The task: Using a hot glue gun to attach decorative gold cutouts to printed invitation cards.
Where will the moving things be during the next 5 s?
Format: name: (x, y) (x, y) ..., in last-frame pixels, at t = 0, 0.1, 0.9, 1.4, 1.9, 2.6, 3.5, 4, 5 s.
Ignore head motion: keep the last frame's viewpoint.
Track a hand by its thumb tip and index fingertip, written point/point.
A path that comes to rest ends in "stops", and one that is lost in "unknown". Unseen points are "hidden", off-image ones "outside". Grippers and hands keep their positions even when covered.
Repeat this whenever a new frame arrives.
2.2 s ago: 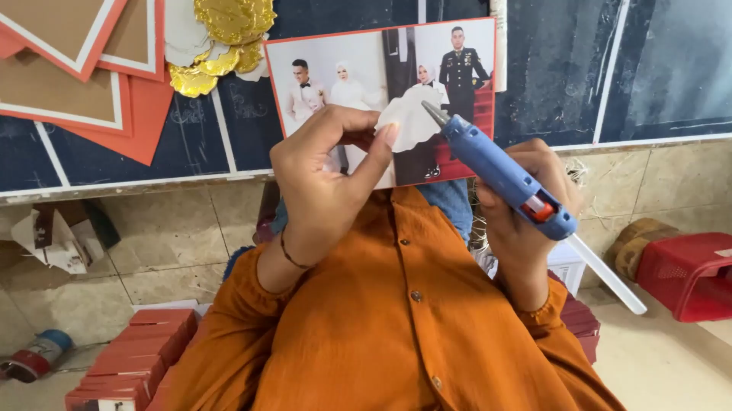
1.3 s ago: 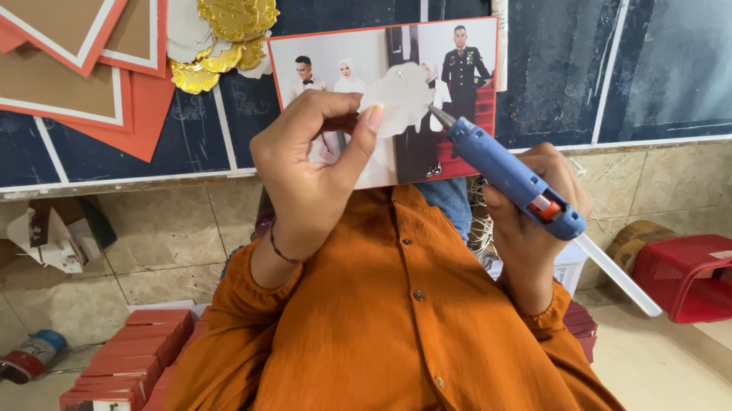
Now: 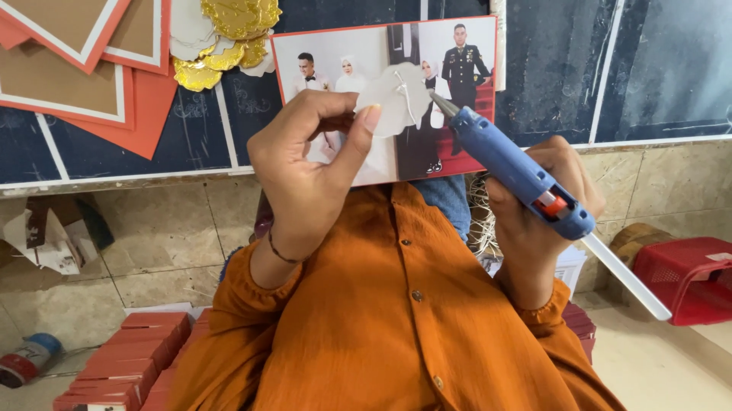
blue hot glue gun: (517, 169) (515, 164) (536, 139) (588, 63) (574, 65) stops
gold foil cutout: (395, 99) (398, 102) (390, 90) (380, 82) (395, 113) (401, 106) (393, 110) (392, 110) hidden
left hand: (370, 108)/(362, 113) (373, 111)/(365, 117) (365, 102)/(356, 106) (360, 98)/(351, 89) (389, 119)/(379, 113) (377, 113)/(362, 127) (369, 118)/(355, 137) (368, 121)/(354, 138) (501, 118)/(498, 6)
right hand: (490, 183)/(515, 175) (488, 178)/(512, 172) (509, 149)/(538, 157) (577, 96)/(613, 56) (408, 109)/(414, 111) (419, 104)/(430, 110) (409, 109)/(427, 123) (409, 110)/(428, 127) (536, 88)/(537, 82)

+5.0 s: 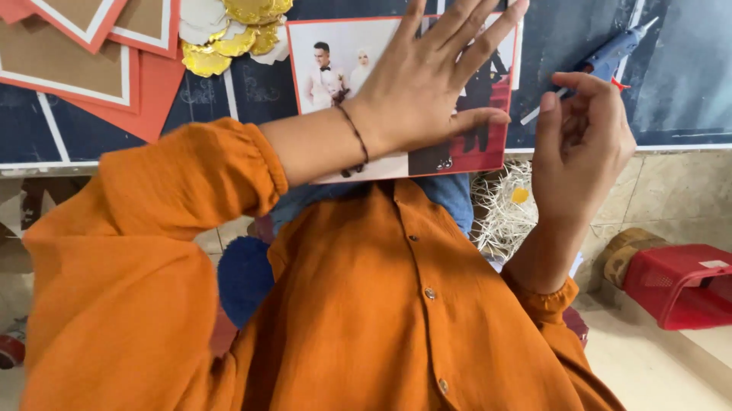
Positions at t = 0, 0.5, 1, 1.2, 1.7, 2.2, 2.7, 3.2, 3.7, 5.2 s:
blue hot glue gun: (610, 57) (610, 57) (610, 57) (610, 57) (610, 57) (610, 57) (610, 57) (610, 57) (623, 67) (518, 189)
gold foil cutout: hidden hidden (443, 103) (484, 93) hidden hidden hidden hidden hidden hidden
gold foil cutout: hidden hidden outside outside outside (277, 32) (448, 103) (466, 113) (429, 104) (412, 104)
red-bordered wedding photo card: (404, 97) (410, 101) (441, 96) (487, 85) outside outside hidden hidden hidden hidden
left hand: (518, 120)/(523, 6) (513, 110)/outside (278, 12)/outside outside outside (241, 21)/(249, 23) (418, 76)/(421, 60) (447, 127)/(444, 130) (408, 112)/(398, 128) (388, 114)/(379, 130)
right hand: (557, 91)/(558, 85) (494, 112)/(519, 102) (527, 105)/(524, 106) (587, 88)/(582, 95) outside outside (463, 118)/(478, 127) (481, 136)/(488, 133) (597, 105)/(621, 80) (499, 204)/(519, 190)

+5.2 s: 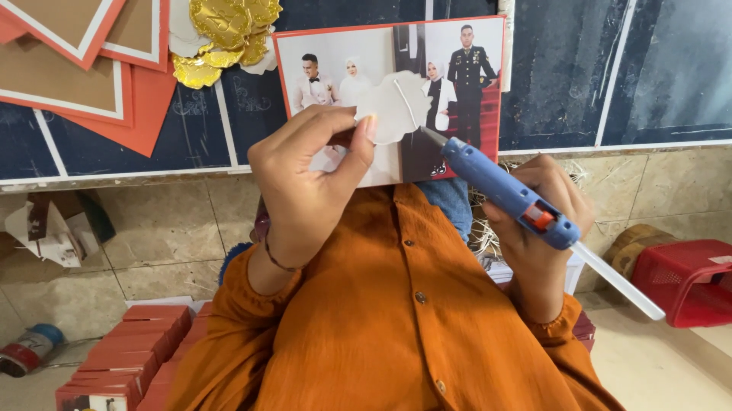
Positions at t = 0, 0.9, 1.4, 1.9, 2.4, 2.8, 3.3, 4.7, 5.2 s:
blue hot glue gun: (506, 190) (516, 173) (581, 59) stops
gold foil cutout: (393, 107) (392, 108) (392, 102) (397, 100) (421, 96) (405, 109) (400, 113) (395, 115) (411, 113)
left hand: (369, 118)/(361, 135) (366, 118)/(359, 135) (372, 114)/(363, 121) (390, 124)/(384, 144) (386, 107)/(375, 101) (383, 118)/(363, 133) (383, 124)/(360, 141) (391, 127)/(336, 103) (505, 108)/(494, 2)
right hand: (487, 205)/(509, 189) (505, 172)/(531, 181) (575, 87)/(625, 53) (396, 137)/(410, 125) (437, 118)/(450, 106) (424, 110)/(435, 118) (417, 115)/(436, 130) (423, 113)/(406, 105) (520, 103)/(524, 88)

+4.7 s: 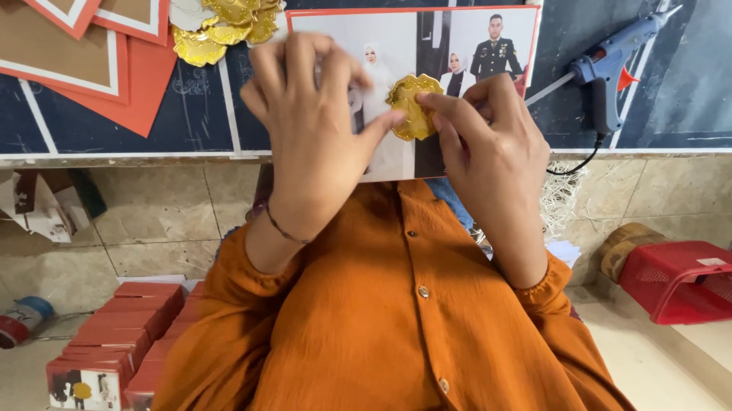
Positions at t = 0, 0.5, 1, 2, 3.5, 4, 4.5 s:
blue hot glue gun: (612, 57) (612, 57) (612, 57) (612, 57) (535, 173) (518, 170) (510, 183)
gold foil cutout: (414, 106) (428, 104) (439, 102) hidden hidden hidden hidden
gold foil cutout: hidden hidden outside (426, 104) (433, 108) (426, 104) (407, 92)
red-bordered wedding photo card: (413, 96) (413, 96) (436, 96) hidden hidden hidden hidden
left hand: (408, 118)/(353, 91) (528, 105)/outside outside (403, 83)/(409, 72) (416, 116)/(400, 134) (408, 114)/(389, 129) (389, 102)/(372, 120)
right hand: (444, 106)/(427, 96) (546, 100)/(552, 85) (520, 110)/(526, 111) (446, 106)/(458, 104) (511, 187)/(516, 175) (490, 185)/(516, 172) (482, 190)/(513, 189)

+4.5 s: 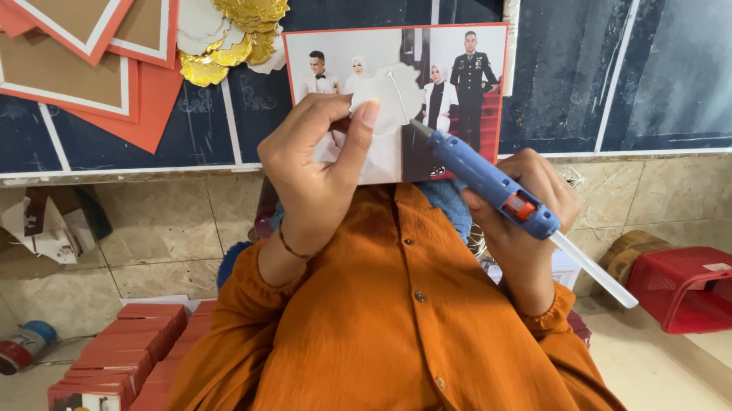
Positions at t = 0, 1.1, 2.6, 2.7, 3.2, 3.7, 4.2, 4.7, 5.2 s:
blue hot glue gun: (489, 180) (583, 85) (585, 60) stops
gold foil cutout: (387, 98) (389, 95) (411, 103) (409, 108) (403, 113) (401, 114) (400, 114) (399, 114) hidden
left hand: (370, 107)/(358, 125) (373, 107)/(364, 114) (382, 105)/(372, 113) (385, 108)/(369, 119) (381, 113)/(364, 126) (382, 114)/(361, 134) (382, 118)/(359, 135) (387, 123)/(349, 139) outside/(417, 47)
right hand: (464, 188)/(496, 188) (559, 115)/(582, 115) (435, 110)/(440, 119) (433, 112)/(438, 125) (426, 118)/(432, 132) (423, 119)/(432, 132) (422, 120)/(435, 136) (424, 123)/(448, 116) (499, 95)/(500, 75)

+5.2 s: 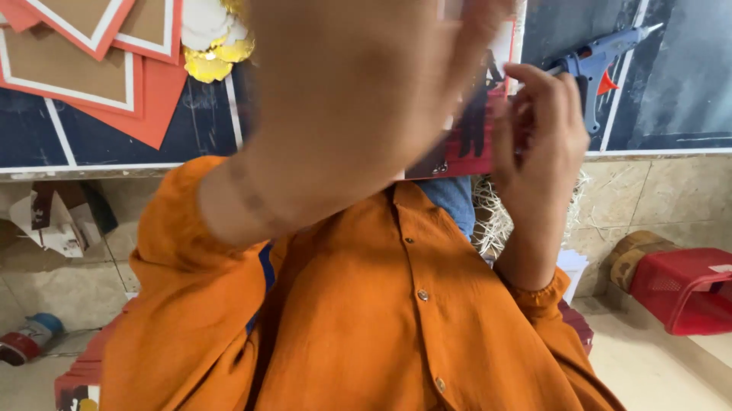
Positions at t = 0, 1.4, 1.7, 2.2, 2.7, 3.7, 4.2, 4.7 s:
blue hot glue gun: (597, 57) (597, 57) (597, 57) (597, 57) (597, 57) (672, 78) (629, 95) (526, 103)
gold foil cutout: hidden (401, 96) (435, 90) outside outside hidden hidden hidden
gold foil cutout: hidden outside outside outside outside (354, 55) (505, 129) (456, 100)
red-bordered wedding photo card: (463, 120) (402, 101) (424, 91) outside outside outside hidden hidden
left hand: outside/(421, 47) (429, 40)/outside (194, 3)/outside (161, 61)/(159, 44) outside (328, 76)/(280, 32) (466, 138)/(465, 122) (456, 145)/(444, 119)
right hand: (503, 93)/(505, 73) (470, 114)/(494, 106) (526, 98)/(520, 106) outside (584, 93)/(626, 77) (642, 108)/(656, 94) (567, 131)/(549, 119) (477, 125)/(470, 113)

